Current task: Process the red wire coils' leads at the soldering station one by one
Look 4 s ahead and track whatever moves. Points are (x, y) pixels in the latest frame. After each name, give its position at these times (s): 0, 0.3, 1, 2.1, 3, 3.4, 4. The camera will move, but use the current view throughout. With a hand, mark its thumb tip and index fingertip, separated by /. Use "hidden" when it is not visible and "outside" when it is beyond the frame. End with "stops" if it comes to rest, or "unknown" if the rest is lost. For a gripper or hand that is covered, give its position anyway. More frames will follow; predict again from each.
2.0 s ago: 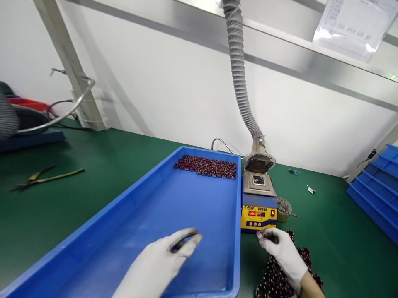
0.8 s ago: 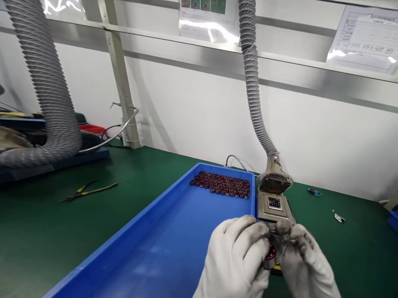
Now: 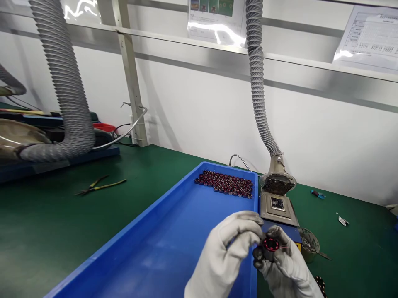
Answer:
red wire coil: (271, 248) (268, 249) (273, 246) (269, 252) (273, 247) (271, 252) (265, 256)
left hand: (248, 227)/(261, 237) (276, 260)/(282, 248) (250, 239)/(252, 224) (253, 262)/(266, 246) (262, 252)/(259, 216) (246, 231)/(245, 213) (259, 244)/(259, 238)
right hand: (274, 254)/(269, 239) (270, 249)/(261, 236) (280, 245)/(267, 236) (275, 251)/(267, 237) (268, 251)/(279, 258) (265, 252)/(270, 268) (259, 258)/(261, 271)

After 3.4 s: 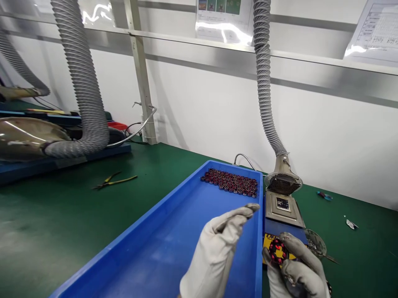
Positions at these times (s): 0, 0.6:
left hand: (255, 230)/(253, 211) (267, 243)/(267, 237)
right hand: (272, 251)/(278, 268) (267, 257)/(269, 270)

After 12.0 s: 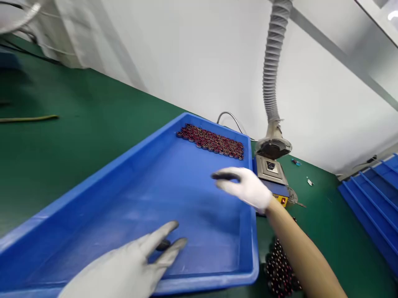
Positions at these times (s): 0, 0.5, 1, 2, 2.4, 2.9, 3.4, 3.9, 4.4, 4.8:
red wire coil: hidden (277, 254) (283, 217) (307, 211) (302, 203) (297, 204) (295, 202) (298, 212) (304, 215) (301, 212)
right hand: (215, 185)/(211, 177) (272, 249)/(273, 247) (283, 217)/(276, 207) (315, 208)/(313, 210) (300, 204)/(292, 189) (306, 206)/(291, 194) (307, 205)/(290, 194) (311, 214)/(290, 196) (309, 214)/(284, 198) (303, 211)/(285, 201)

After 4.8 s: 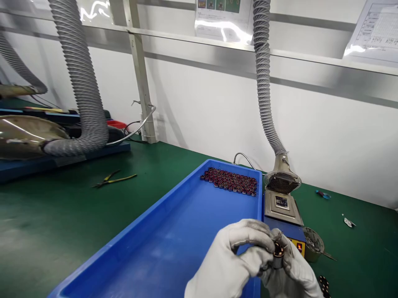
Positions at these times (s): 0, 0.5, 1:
left hand: (264, 255)/(276, 255) (271, 238)/(273, 232) (256, 236)/(254, 224)
right hand: (282, 254)/(271, 242) (266, 255)/(271, 262) (267, 255)/(274, 265)

